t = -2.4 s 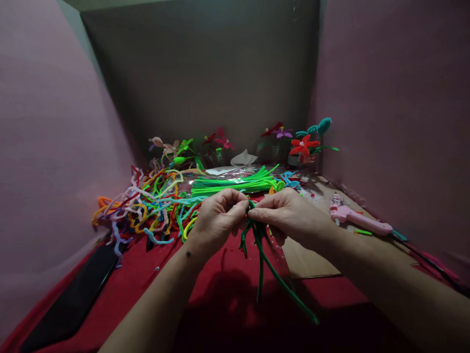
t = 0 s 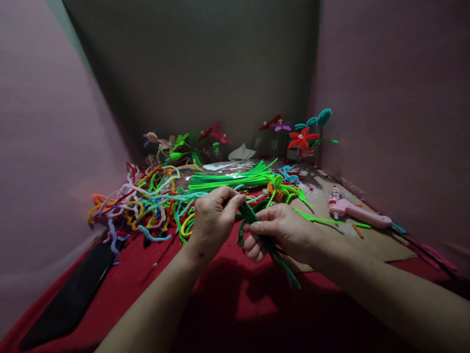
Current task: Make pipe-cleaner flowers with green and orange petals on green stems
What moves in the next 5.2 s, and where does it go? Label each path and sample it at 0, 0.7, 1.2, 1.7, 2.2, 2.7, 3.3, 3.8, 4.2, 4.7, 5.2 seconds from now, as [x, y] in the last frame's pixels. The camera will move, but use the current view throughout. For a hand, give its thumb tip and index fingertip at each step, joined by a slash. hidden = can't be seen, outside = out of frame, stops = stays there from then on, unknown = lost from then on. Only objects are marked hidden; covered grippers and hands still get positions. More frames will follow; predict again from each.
folded dark green pipe cleaners: [263, 236] [268, 238] [270, 239] [275, 241] [269, 229] [260, 223] [263, 230] stops
left hand: [243, 197]/[241, 205] [250, 198]/[245, 204] [253, 208]/[247, 216] [252, 207]/[246, 213] [261, 205]/[262, 216] [258, 206]/[246, 224] [261, 211]/[249, 224] [263, 212]/[258, 222] [265, 214]/[261, 222] [262, 210]/[254, 222] [259, 208]/[256, 217]
right hand: [247, 229]/[247, 235] [254, 234]/[248, 238] [263, 239]/[258, 246] [266, 242]/[261, 246] [261, 228]/[260, 232] [254, 228]/[260, 232] [258, 229]/[261, 232] [259, 231]/[268, 234] [258, 234]/[262, 238] [257, 240]/[255, 244] [265, 249]/[257, 249]

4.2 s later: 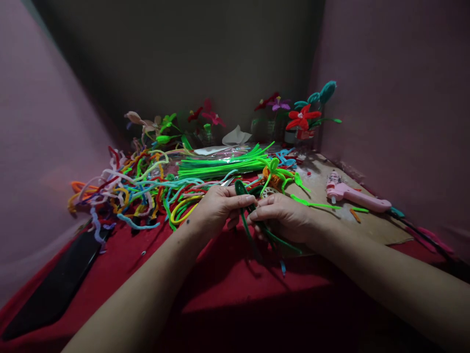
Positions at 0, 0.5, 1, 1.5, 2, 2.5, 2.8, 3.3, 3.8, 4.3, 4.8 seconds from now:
folded dark green pipe cleaners: [255, 220] [255, 221] [255, 220] [247, 212] [244, 221] [250, 221] [253, 224] [256, 228] [262, 233] stops
left hand: [256, 199]/[253, 208] [254, 195]/[245, 208] [251, 193]/[247, 203] [244, 187]/[230, 206] [242, 186]/[232, 200] [253, 198]/[242, 214] [258, 207]/[245, 220] [247, 191]/[245, 194] [248, 191]/[247, 195] [247, 190]/[242, 199] [250, 192]/[250, 204]
right hand: [249, 221]/[253, 225] [247, 227]/[245, 231] [257, 236]/[247, 237] [257, 236]/[256, 249] [262, 261]/[275, 287] [252, 187]/[240, 189] [244, 192]/[241, 195] [242, 202]/[239, 209] [247, 214]/[242, 224] [248, 219]/[243, 229] [247, 219]/[243, 227]

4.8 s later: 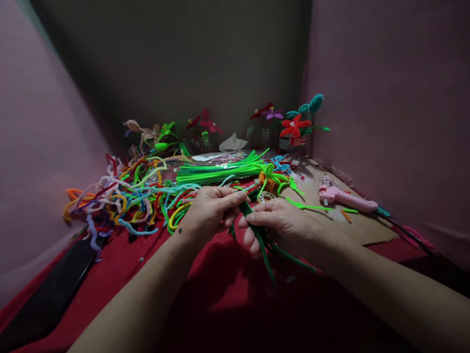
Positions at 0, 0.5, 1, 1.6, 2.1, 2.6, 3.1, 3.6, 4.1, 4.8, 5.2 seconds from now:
folded dark green pipe cleaners: [259, 232] [254, 233] [261, 229] [259, 227] [258, 229] [258, 222] [258, 227] [260, 224] [259, 221] [260, 212] [261, 208]
left hand: [249, 195]/[248, 207] [250, 199]/[239, 215] [255, 203]/[251, 209] [258, 205]/[256, 211] [261, 211]/[256, 218] [256, 200]/[252, 208] [256, 199]/[253, 206] [255, 199]/[251, 209] [253, 196]/[250, 205] [252, 193]/[250, 199] [249, 190]/[249, 194]
right hand: [246, 221]/[242, 229] [252, 234]/[242, 234] [255, 230]/[248, 231] [258, 226]/[252, 232] [261, 236]/[262, 241] [265, 231]/[269, 238] [258, 252]/[262, 254] [268, 246]/[260, 251] [268, 236]/[272, 245] [282, 222]/[283, 238] [281, 231]/[277, 237]

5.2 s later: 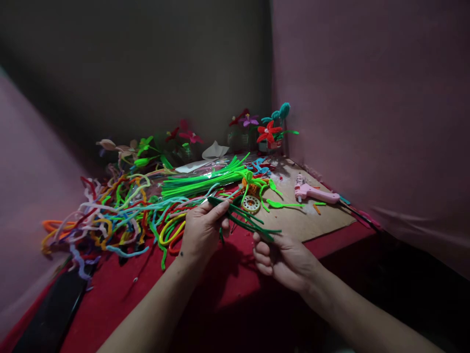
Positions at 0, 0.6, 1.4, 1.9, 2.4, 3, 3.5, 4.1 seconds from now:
folded dark green pipe cleaners: [242, 217] [236, 209] [227, 201] [225, 203] [231, 216] [232, 213] [238, 219] [235, 221]
left hand: [229, 202]/[231, 205] [223, 197]/[225, 202] [210, 190]/[202, 196] [214, 196]/[217, 199] [219, 196]/[221, 202] [230, 202]/[229, 211] [222, 196]/[221, 201] [220, 196]/[221, 202]
right hand: [259, 235]/[257, 240] [250, 218]/[250, 215] [246, 213]/[248, 230] [234, 212]/[227, 205] [236, 220]/[236, 228] [229, 225]/[228, 236] [232, 219]/[229, 226] [229, 225]/[225, 234]

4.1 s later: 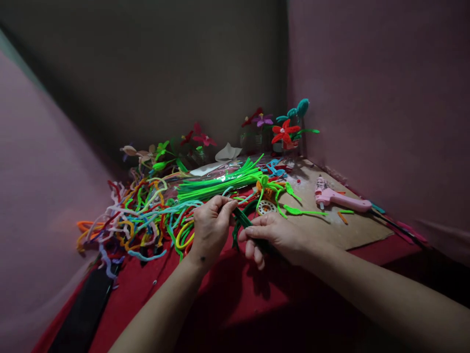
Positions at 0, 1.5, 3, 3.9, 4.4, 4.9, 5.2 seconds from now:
folded dark green pipe cleaners: [251, 229] [243, 225] [239, 218] [233, 214] stops
left hand: [235, 202]/[236, 209] [235, 202]/[233, 211] [238, 207]/[232, 219] [232, 204]/[220, 216] [236, 208]/[223, 221] [240, 211]/[231, 222] [226, 200]/[219, 207]
right hand: [245, 233]/[241, 243] [231, 216]/[233, 228] [238, 224]/[236, 232] [239, 228]/[236, 235] [238, 227]/[237, 235] [236, 221]/[236, 232] [237, 224]/[240, 233]

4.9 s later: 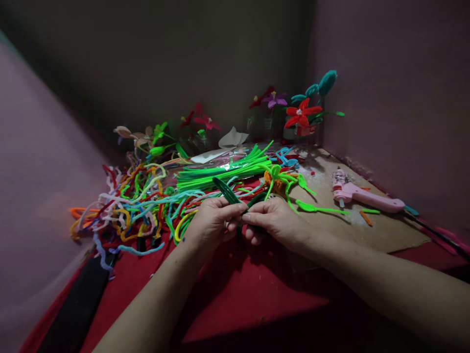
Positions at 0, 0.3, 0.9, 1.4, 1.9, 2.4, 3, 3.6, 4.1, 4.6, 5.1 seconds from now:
folded dark green pipe cleaners: [238, 205] [237, 206] [235, 208] [240, 209] [239, 209] [238, 204] [249, 226] [251, 227] [252, 226] [242, 215] [244, 214]
left hand: [247, 206]/[237, 218] [232, 193]/[223, 200] [218, 186]/[214, 199] [239, 196]/[228, 210] [241, 197]/[228, 216] [219, 185]/[214, 184] [247, 227]/[253, 229] [248, 227]/[253, 231] [251, 229]/[251, 234] [240, 216]/[241, 220] [241, 218]/[242, 222]
right hand: [242, 217]/[242, 230] [244, 220]/[248, 231] [243, 222]/[249, 234] [247, 223]/[250, 232] [245, 221]/[246, 231] [250, 219]/[248, 227] [253, 235]/[253, 243] [256, 234]/[255, 242] [257, 235]/[260, 241] [273, 179]/[265, 182] [252, 210]/[252, 213]

